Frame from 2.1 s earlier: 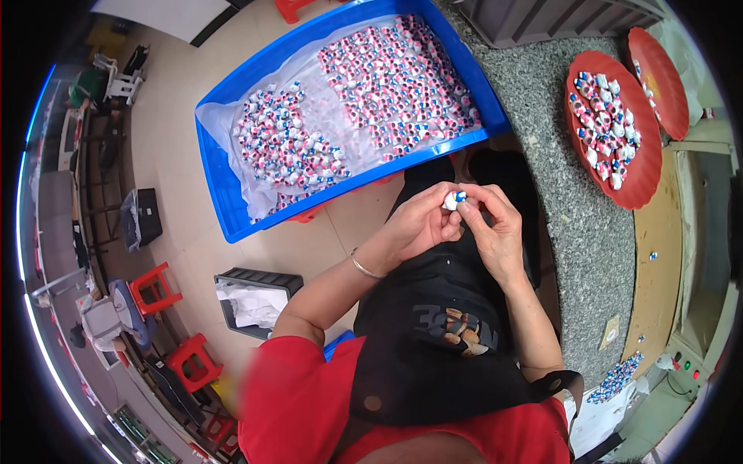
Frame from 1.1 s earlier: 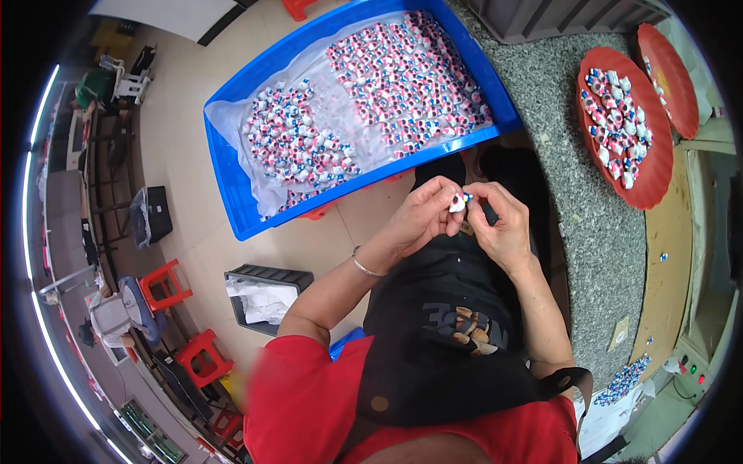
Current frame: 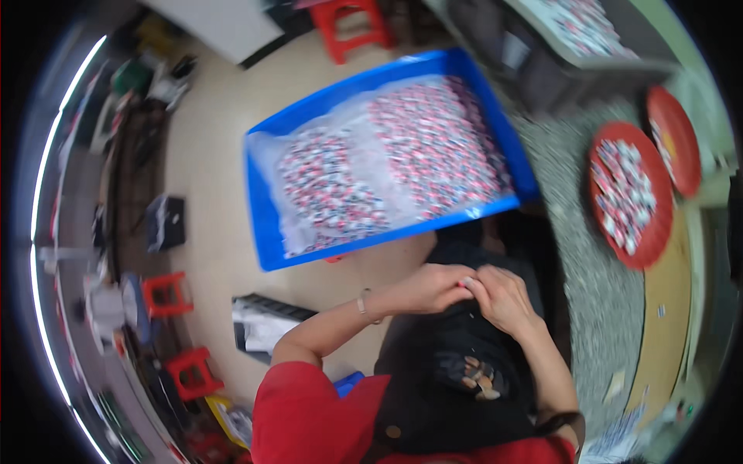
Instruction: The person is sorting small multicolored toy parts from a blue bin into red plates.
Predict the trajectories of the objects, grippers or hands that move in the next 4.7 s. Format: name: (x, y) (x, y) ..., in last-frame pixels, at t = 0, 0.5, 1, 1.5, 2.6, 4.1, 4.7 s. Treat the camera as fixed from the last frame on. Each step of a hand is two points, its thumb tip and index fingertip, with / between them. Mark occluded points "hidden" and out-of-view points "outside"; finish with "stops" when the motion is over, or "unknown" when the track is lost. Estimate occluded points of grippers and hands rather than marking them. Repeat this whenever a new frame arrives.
small white, pink and blue toy figure: (468, 282) (506, 283) (577, 321) (501, 311) (632, 451) hidden hidden
left hand: (466, 297)/(471, 283) (491, 302)/(508, 288) (512, 316)/(528, 308) (546, 353)/(565, 340) (484, 275)/(492, 271) (340, 153)/(341, 146) (403, 212)/(398, 195)
right hand: (467, 285)/(475, 284) (559, 301)/(550, 303) (621, 340)/(602, 341) (555, 341)/(553, 342) (625, 460)/(623, 456) (467, 211)/(464, 203) (468, 212)/(465, 205)

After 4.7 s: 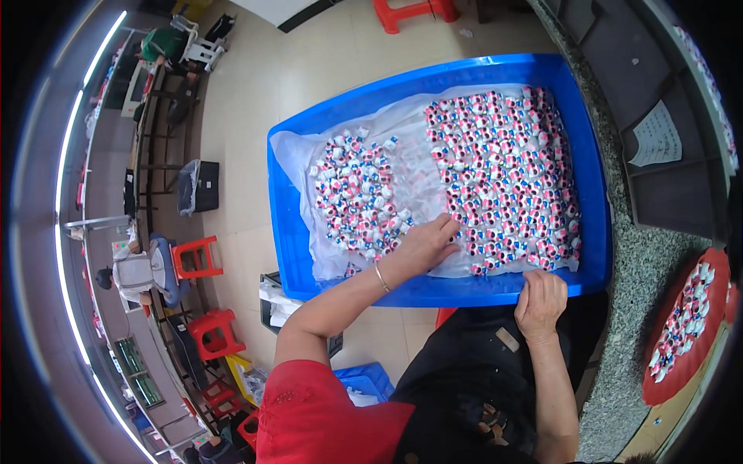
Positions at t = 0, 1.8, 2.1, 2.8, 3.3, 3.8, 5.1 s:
small white, pink and blue toy figure: hidden hidden hidden hidden (438, 248) (424, 262) hidden
left hand: (456, 250)/(455, 230) (455, 241)/(448, 186) (455, 243)/(447, 186) (406, 241)/(415, 234) (437, 253)/(438, 242) (431, 249)/(421, 232) (448, 261)/(453, 245)

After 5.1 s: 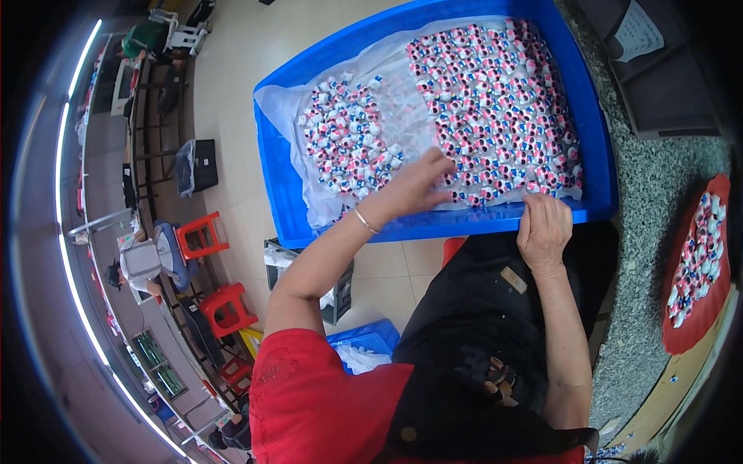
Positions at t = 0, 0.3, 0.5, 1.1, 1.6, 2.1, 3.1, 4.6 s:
left hand: (445, 197)/(448, 179) (429, 189)/(429, 177) (430, 188)/(433, 174) (451, 208)/(458, 199) (454, 208)/(456, 202) (422, 199)/(426, 194) (443, 211)/(448, 203) (399, 161)/(407, 155)

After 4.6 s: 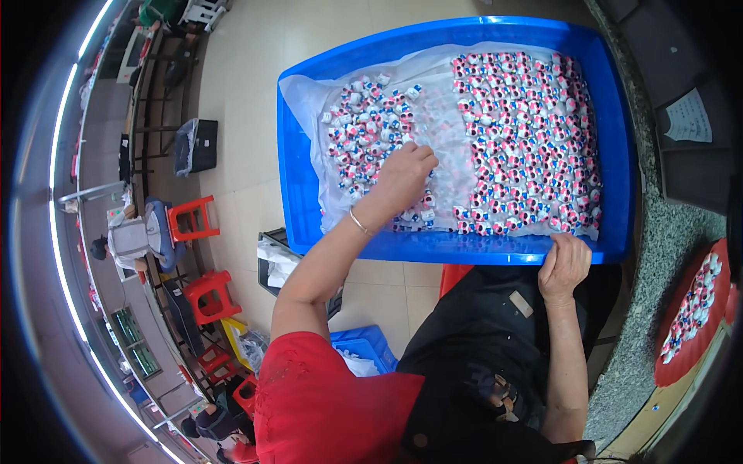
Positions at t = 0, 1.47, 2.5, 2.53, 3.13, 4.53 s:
small white, pink and blue toy figure: hidden hidden (409, 118) (409, 119) (455, 169) hidden
left hand: (425, 176)/(434, 171) (425, 170)/(432, 161) (417, 144)/(416, 137) (413, 143)/(413, 137) (461, 177)/(457, 163) (442, 68)/(435, 63)

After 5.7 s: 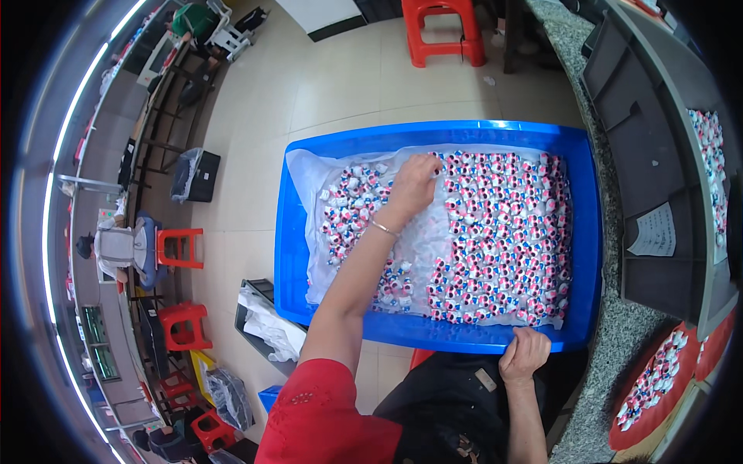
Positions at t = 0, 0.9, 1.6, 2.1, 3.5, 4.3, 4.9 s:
left hand: (430, 178)/(437, 168) (408, 190)/(403, 184) (405, 172)/(403, 168) (400, 189)/(397, 178) (396, 202)/(396, 195) (436, 191)/(435, 186) (391, 214)/(389, 207)

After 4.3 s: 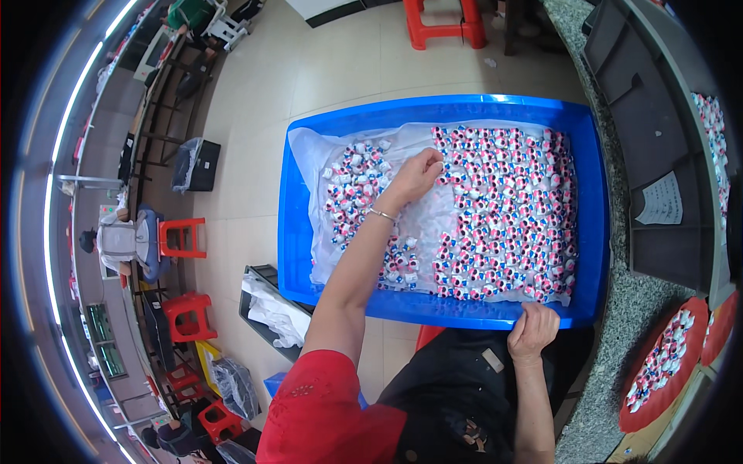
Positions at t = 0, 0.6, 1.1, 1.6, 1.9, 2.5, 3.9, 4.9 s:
small white, pink and blue toy figure: hidden hidden (398, 182) (442, 182) (446, 185) (444, 194) hidden hidden
small white, pink and blue toy figure: hidden hidden hidden hidden hidden (399, 195) (440, 220) (444, 204)
left hand: (440, 167)/(439, 162) (395, 190)/(393, 183) (392, 190)/(395, 182) (440, 203)/(438, 194) (443, 197)/(442, 187) (397, 220)/(399, 216) (437, 228)/(442, 217) (447, 205)/(442, 202)

